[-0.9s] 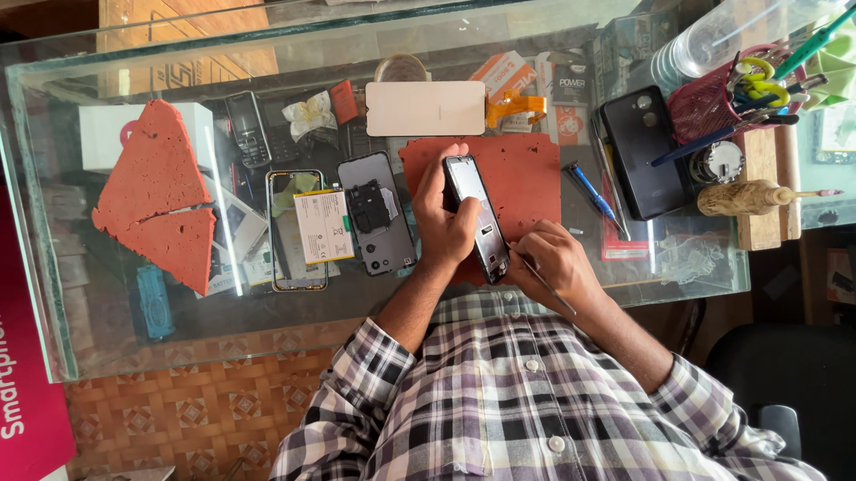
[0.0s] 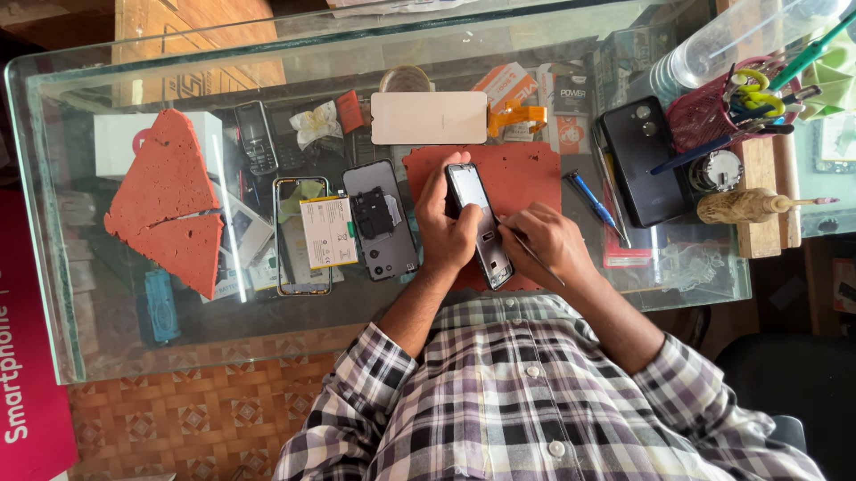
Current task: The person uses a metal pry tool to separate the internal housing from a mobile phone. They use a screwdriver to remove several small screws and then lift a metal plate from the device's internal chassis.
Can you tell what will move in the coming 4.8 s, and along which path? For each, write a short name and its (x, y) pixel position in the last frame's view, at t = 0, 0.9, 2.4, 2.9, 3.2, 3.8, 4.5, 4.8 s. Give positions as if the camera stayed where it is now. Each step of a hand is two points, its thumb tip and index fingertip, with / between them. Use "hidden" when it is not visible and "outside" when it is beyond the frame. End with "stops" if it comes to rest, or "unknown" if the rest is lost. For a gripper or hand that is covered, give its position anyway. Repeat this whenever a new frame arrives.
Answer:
thin metal pry tool: (532, 254) (542, 195) (529, 185) (526, 170) (524, 166) stops
right hand: (503, 234)/(507, 228) (508, 168)/(508, 154) (507, 184)/(513, 174) (512, 177)/(513, 164) stops

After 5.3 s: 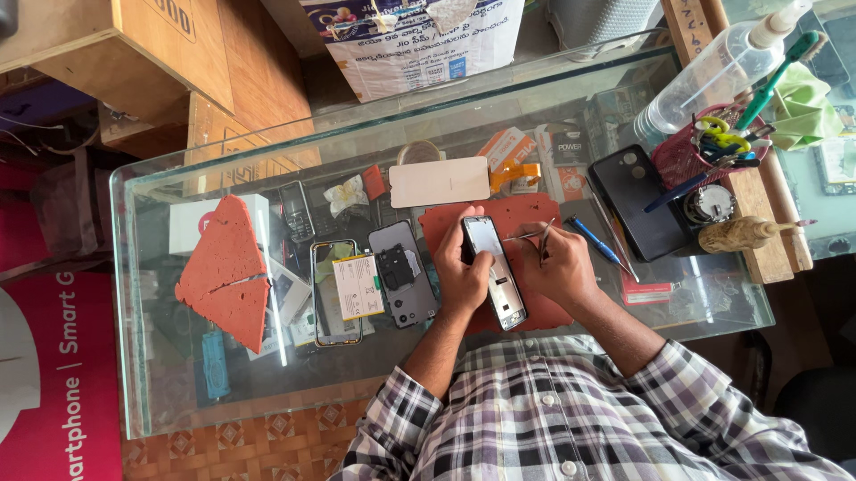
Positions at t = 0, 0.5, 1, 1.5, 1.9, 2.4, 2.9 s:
thin metal pry tool: (530, 235) (545, 270) (560, 309) (530, 238) (528, 233) (522, 216) (520, 222)
right hand: (523, 242)/(520, 233) (539, 277)/(534, 267) (556, 314)/(549, 306) (525, 245)/(521, 238) (520, 241)/(516, 238) (516, 227)/(511, 223) (512, 225)/(506, 221)

